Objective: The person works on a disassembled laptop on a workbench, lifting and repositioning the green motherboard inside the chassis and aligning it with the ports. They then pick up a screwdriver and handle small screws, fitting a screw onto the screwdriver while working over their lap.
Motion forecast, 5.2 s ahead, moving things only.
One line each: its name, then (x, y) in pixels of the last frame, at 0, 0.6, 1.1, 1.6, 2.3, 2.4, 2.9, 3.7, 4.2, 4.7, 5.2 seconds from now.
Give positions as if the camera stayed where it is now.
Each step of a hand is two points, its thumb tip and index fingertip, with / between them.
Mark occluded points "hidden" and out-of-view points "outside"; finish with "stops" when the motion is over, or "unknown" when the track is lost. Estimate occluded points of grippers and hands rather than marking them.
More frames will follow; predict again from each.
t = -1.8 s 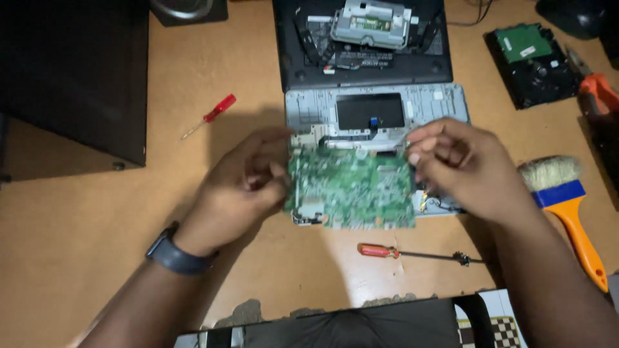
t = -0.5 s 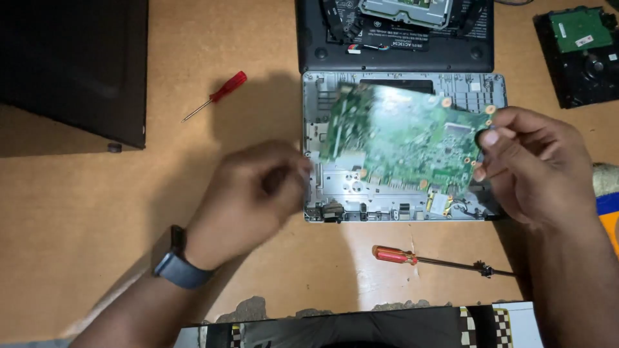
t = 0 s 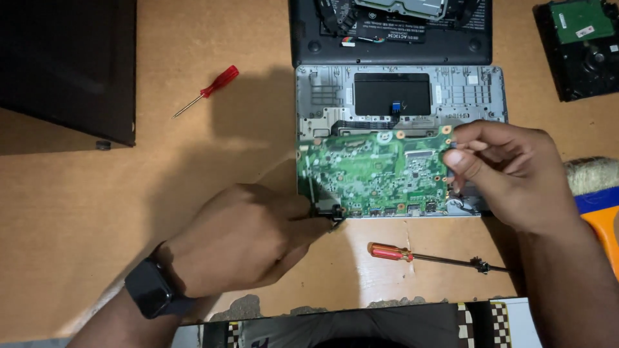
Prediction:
green laptop motherboard: (375, 175) (371, 176) (372, 173) (369, 174) (365, 173) (365, 172) (363, 168) stops
left hand: (307, 240)/(332, 224) (305, 203)/(318, 141) (314, 209)/(330, 154) (314, 211)/(330, 143) (315, 211)/(329, 145) (316, 211)/(327, 141) (313, 215)/(321, 141) (314, 211)/(317, 137) (314, 210)/(318, 138) (315, 210)/(318, 139) (317, 209)/(324, 142)
right hand: (448, 159)/(445, 148) (437, 164)/(436, 144) (440, 154)/(439, 136) (441, 163)/(433, 137) (437, 164)/(420, 110) (435, 164)/(421, 109) (442, 163)/(430, 139) (451, 164)/(428, 139) (441, 167)/(428, 143) (442, 165)/(435, 159) (436, 171)/(438, 160)

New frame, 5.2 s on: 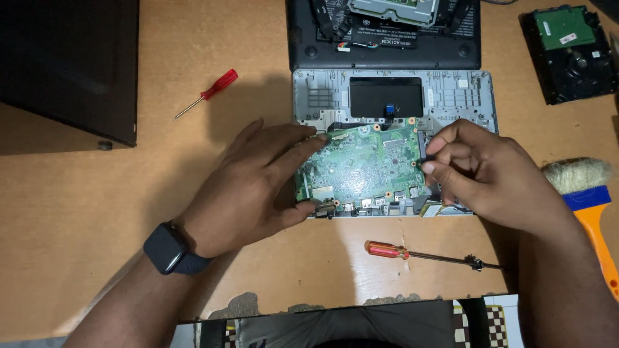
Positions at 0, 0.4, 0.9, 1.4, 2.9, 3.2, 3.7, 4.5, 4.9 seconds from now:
right hand: (431, 170)/(433, 160) (426, 174)/(419, 134) (424, 176)/(416, 132) (423, 175)/(414, 134) (422, 178)/(413, 131) (421, 177)/(414, 132) (421, 175)/(413, 134) (421, 174)/(418, 156) (419, 175)/(412, 140)

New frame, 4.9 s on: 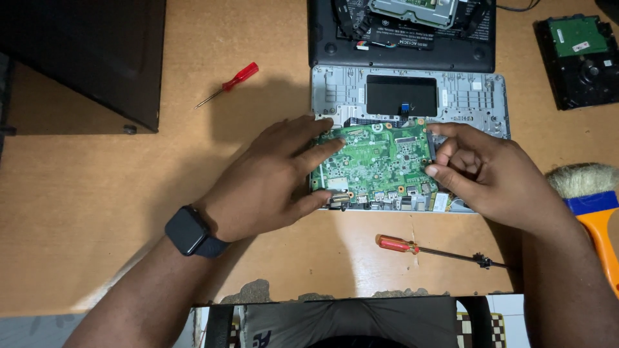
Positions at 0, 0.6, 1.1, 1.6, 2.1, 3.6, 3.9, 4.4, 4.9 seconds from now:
right hand: (432, 172)/(426, 138) (433, 171)/(426, 134) (433, 171)/(427, 140) (431, 177)/(427, 133) (431, 178)/(427, 133) (433, 173)/(426, 132) (435, 170)/(431, 133) (447, 159)/(447, 142) (447, 160)/(448, 147)

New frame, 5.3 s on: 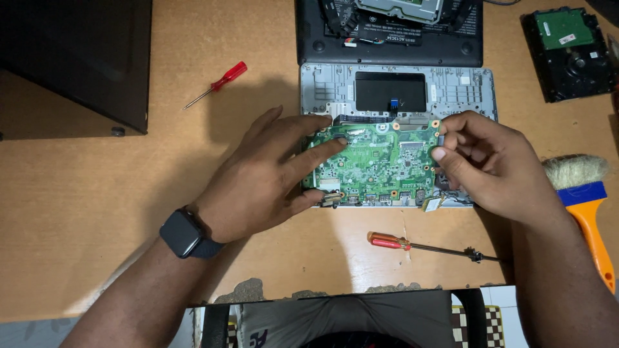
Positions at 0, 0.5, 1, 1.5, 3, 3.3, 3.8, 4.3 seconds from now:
left hand: (321, 195)/(339, 142) (319, 196)/(338, 142) (320, 196)/(337, 143) (307, 149)/(306, 119) (307, 145)/(311, 112) (303, 141)/(306, 112) (304, 143)/(308, 117) (307, 146)/(309, 123)
right hand: (438, 156)/(437, 143) (437, 158)/(436, 142) (436, 158)/(437, 142) (437, 157)/(439, 143) (435, 160)/(433, 139) (433, 155)/(433, 117) (430, 158)/(435, 124) (432, 159)/(433, 138)

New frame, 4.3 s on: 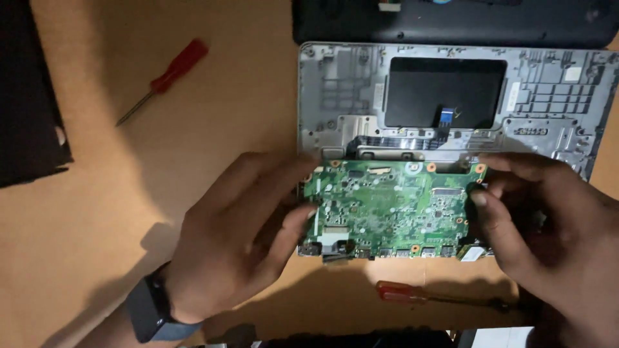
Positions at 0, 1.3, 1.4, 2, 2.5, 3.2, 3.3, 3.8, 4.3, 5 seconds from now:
green laptop motherboard: (391, 209) (390, 220) (394, 231) (374, 277) (389, 230) (380, 226) (378, 224) (382, 216) (387, 214) (387, 212)
left hand: (308, 212)/(312, 165) (295, 155)/(314, 132) (321, 146)/(333, 124) (353, 170)/(366, 148) (354, 151)/(369, 130) (357, 143)/(370, 135) (354, 145)/(368, 135) (342, 144)/(369, 128) (350, 149)/(368, 139) (363, 143)/(370, 130)
right hand: (483, 199)/(490, 160) (482, 214)/(488, 185) (491, 227)/(506, 195) (482, 289)/(477, 285) (482, 219)/(486, 191) (455, 225)/(449, 187) (453, 227)/(442, 179) (453, 217)/(449, 163) (458, 207)/(458, 162) (458, 206)/(462, 158)

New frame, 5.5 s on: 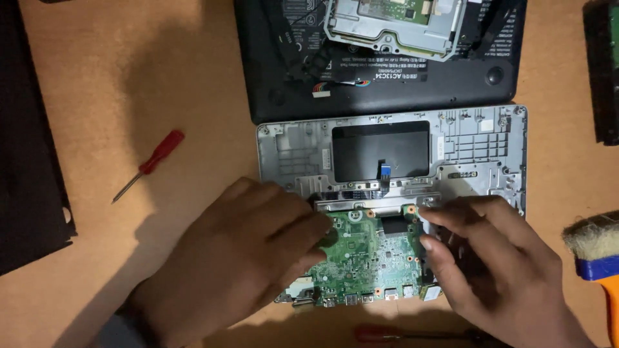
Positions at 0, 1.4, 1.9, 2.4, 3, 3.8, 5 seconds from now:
green laptop motherboard: (346, 256) (346, 303) (336, 292) (339, 268) (342, 261) (343, 265) (344, 272)
left hand: (326, 257)/(325, 230) (277, 335)/(272, 292) (279, 302)/(271, 275) (287, 275)/(265, 254) (281, 292)/(270, 259) (269, 297)/(264, 266) (279, 313)/(275, 278)
right hand: (430, 243)/(425, 214) outside unknown

